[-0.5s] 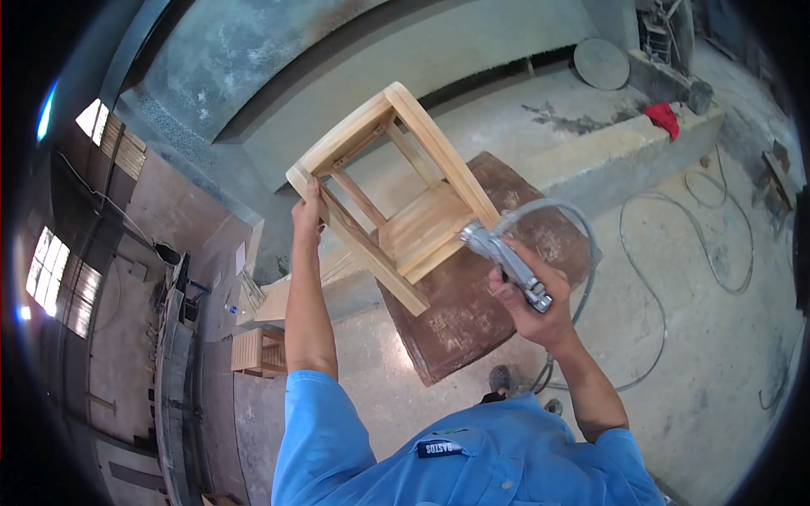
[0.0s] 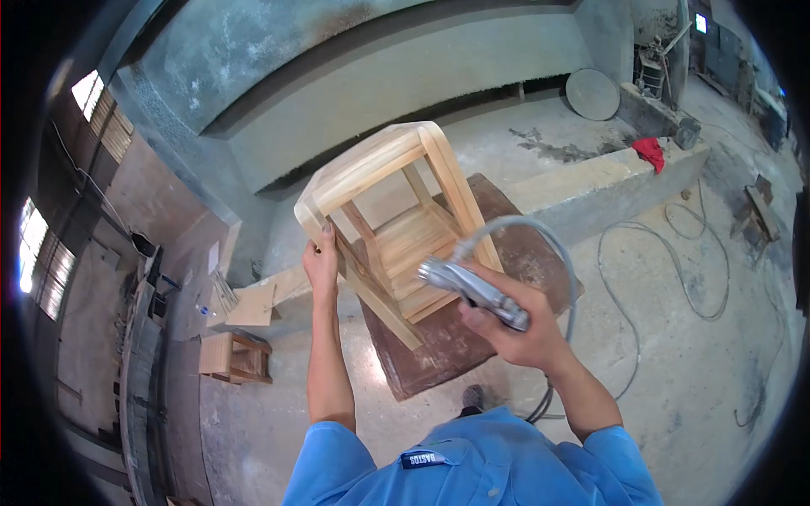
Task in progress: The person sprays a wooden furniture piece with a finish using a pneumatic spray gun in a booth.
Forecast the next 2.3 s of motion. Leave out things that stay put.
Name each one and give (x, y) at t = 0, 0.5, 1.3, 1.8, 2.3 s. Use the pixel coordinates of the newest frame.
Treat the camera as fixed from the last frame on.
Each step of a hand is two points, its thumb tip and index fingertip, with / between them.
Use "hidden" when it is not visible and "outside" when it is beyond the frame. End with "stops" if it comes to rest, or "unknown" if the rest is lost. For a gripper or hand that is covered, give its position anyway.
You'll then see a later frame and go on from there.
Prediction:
wooden slatted stool: (395, 228) (422, 262) (418, 255) (408, 243) (405, 211)
silver spray gun with hose: (471, 290) (517, 407) (662, 376) (690, 197) (610, 37)
left hand: (329, 226)/(327, 236) (387, 333)/(379, 328) (391, 336)/(377, 336) (366, 327)/(358, 328) (327, 290)/(330, 294)
right hand: (464, 320)/(465, 266) (514, 437)/(512, 384) (660, 400)/(664, 352) (684, 219)/(687, 178) (602, 46)/(603, 25)

